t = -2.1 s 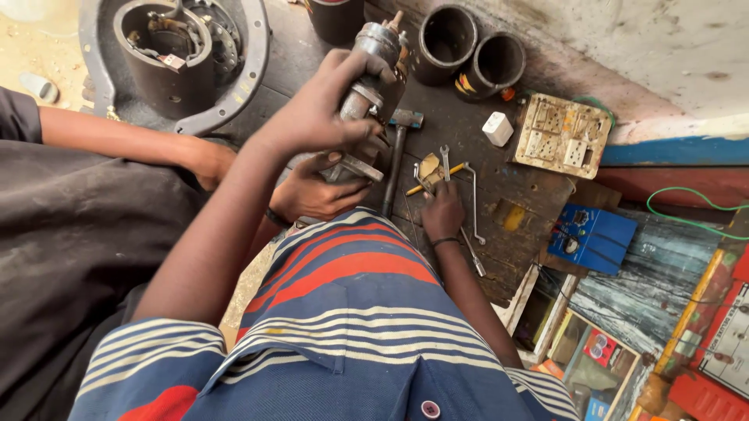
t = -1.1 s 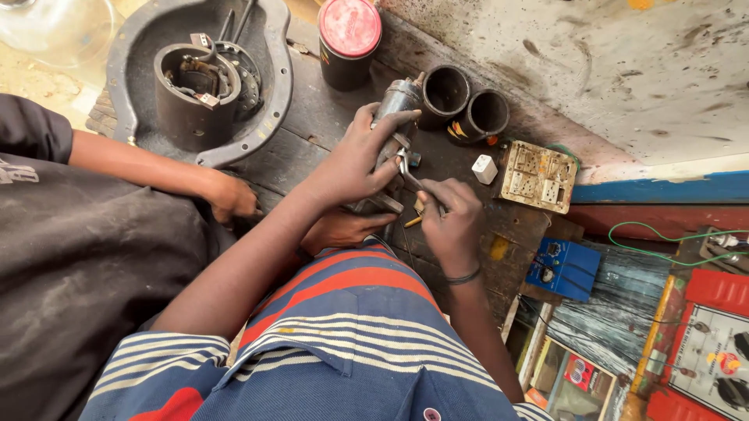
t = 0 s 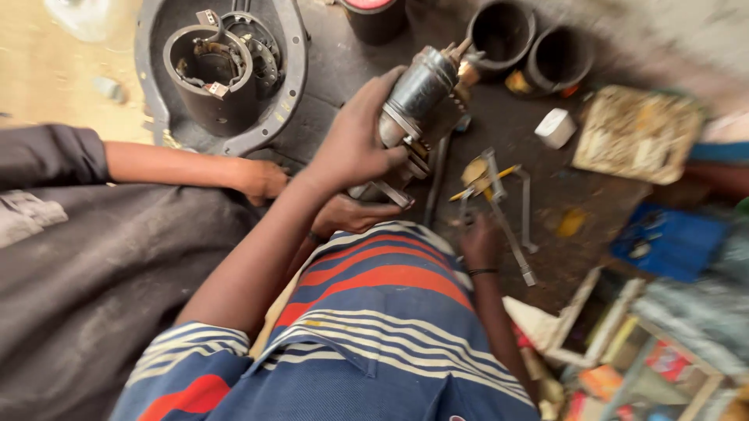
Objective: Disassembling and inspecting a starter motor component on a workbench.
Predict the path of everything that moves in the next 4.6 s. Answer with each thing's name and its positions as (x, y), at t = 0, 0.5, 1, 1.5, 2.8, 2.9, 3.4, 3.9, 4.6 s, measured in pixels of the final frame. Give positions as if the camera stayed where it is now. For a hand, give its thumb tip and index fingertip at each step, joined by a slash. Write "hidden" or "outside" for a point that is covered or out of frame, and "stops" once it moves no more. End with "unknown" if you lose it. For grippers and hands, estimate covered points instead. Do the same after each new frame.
starter motor assembly: (407, 126) (364, 145) (350, 144) (382, 126) (409, 95) stops
small steel wrench: (466, 210) (473, 172) (456, 174) (434, 197) stops
wooden tool drawer: hidden hidden hidden hidden (350, 246) (348, 250) (324, 257) (336, 242) (323, 236)
left hand: (402, 148)/(400, 67) (325, 190)/(336, 101) (324, 182)/(323, 109) (370, 141)/(365, 87) (284, 225)/(303, 220) (283, 225)/(303, 221) (296, 257)/(308, 259) (312, 280)/(308, 284) (371, 263)/(363, 278)
right hand: (458, 222)/(469, 214) (468, 190)/(481, 180) (454, 192)/(466, 184) (434, 208)/(441, 200) (413, 256)/(417, 252) (405, 260)/(408, 257) (389, 271)/(391, 268) (364, 263)/(367, 261) (406, 267)/(392, 256)

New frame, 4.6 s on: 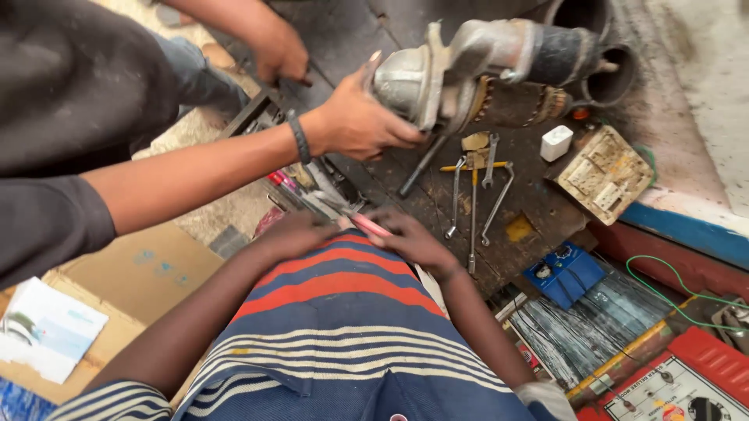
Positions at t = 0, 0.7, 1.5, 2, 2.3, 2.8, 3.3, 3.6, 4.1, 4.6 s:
starter motor assembly: (489, 76) (463, 148) (462, 165) (457, 157) (456, 153) (451, 153) (464, 142) (455, 146) stops
red-handled pliers: (357, 219) (477, 219) (455, 233) (463, 244) (476, 252) (462, 232) (478, 224) (497, 236) (487, 222) (487, 226)
left hand: (341, 224)/(327, 232) (551, 125)/(537, 97) (541, 180)/(519, 143) (545, 173)/(520, 142) (546, 177)/(519, 146) (544, 167)/(519, 139) (543, 153)/(527, 117) stops
right hand: (376, 245)/(366, 223) (457, 251)/(452, 259) (442, 261)/(433, 240) (456, 267)/(452, 253) (462, 270)/(457, 256) (451, 247)/(441, 236) (466, 243)/(455, 237) (481, 251)/(477, 255) (473, 243)/(471, 238) (476, 244)/(471, 240)

